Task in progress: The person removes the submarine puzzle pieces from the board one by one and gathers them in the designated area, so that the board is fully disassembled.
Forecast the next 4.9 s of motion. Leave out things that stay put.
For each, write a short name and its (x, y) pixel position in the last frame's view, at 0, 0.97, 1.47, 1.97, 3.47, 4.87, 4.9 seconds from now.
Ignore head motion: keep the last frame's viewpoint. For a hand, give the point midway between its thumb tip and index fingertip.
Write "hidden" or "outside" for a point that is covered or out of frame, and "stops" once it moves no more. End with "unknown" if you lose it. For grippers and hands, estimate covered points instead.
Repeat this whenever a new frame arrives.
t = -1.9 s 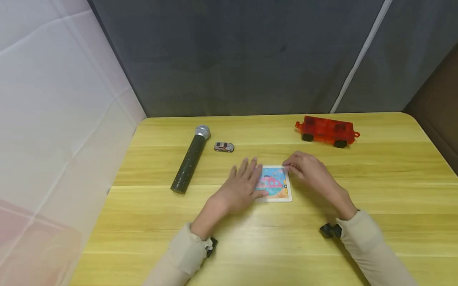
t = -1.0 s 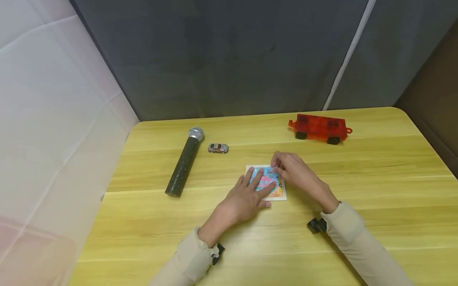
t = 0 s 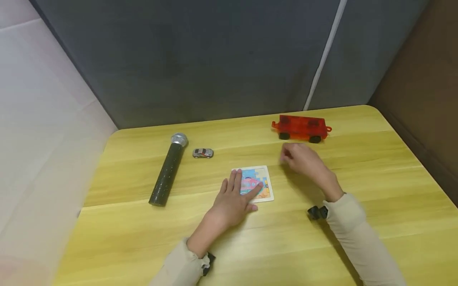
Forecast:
blue edge puzzle piece: (250, 173) (255, 165) (294, 167) hidden (295, 168) stops
blue corner puzzle piece: (241, 174) (241, 174) (241, 174) (241, 174) (243, 173) (278, 166) (278, 166)
right hand: (271, 160) (253, 166) (287, 164) (266, 163) (236, 167) (249, 184) (249, 185)

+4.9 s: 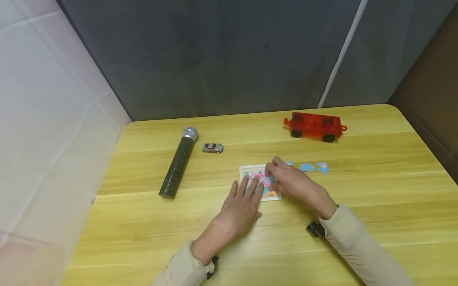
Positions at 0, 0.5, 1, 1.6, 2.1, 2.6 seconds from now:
pink and blue edge puzzle piece: (272, 182) (271, 181) (293, 174) (330, 182) (331, 181) (332, 180)
left hand: (252, 198) (252, 198) (251, 197) (249, 196) (242, 194) (244, 194)
right hand: (258, 183) (258, 182) (281, 170) (318, 177) (275, 174) (254, 179)

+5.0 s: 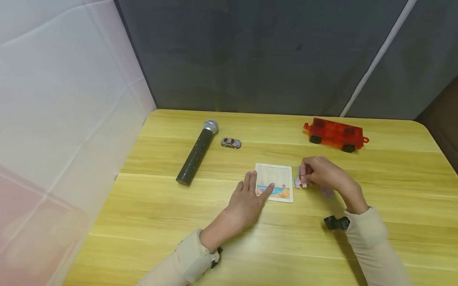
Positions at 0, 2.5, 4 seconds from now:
left hand: (254, 192) (260, 204) unknown
right hand: (289, 178) (309, 190) unknown

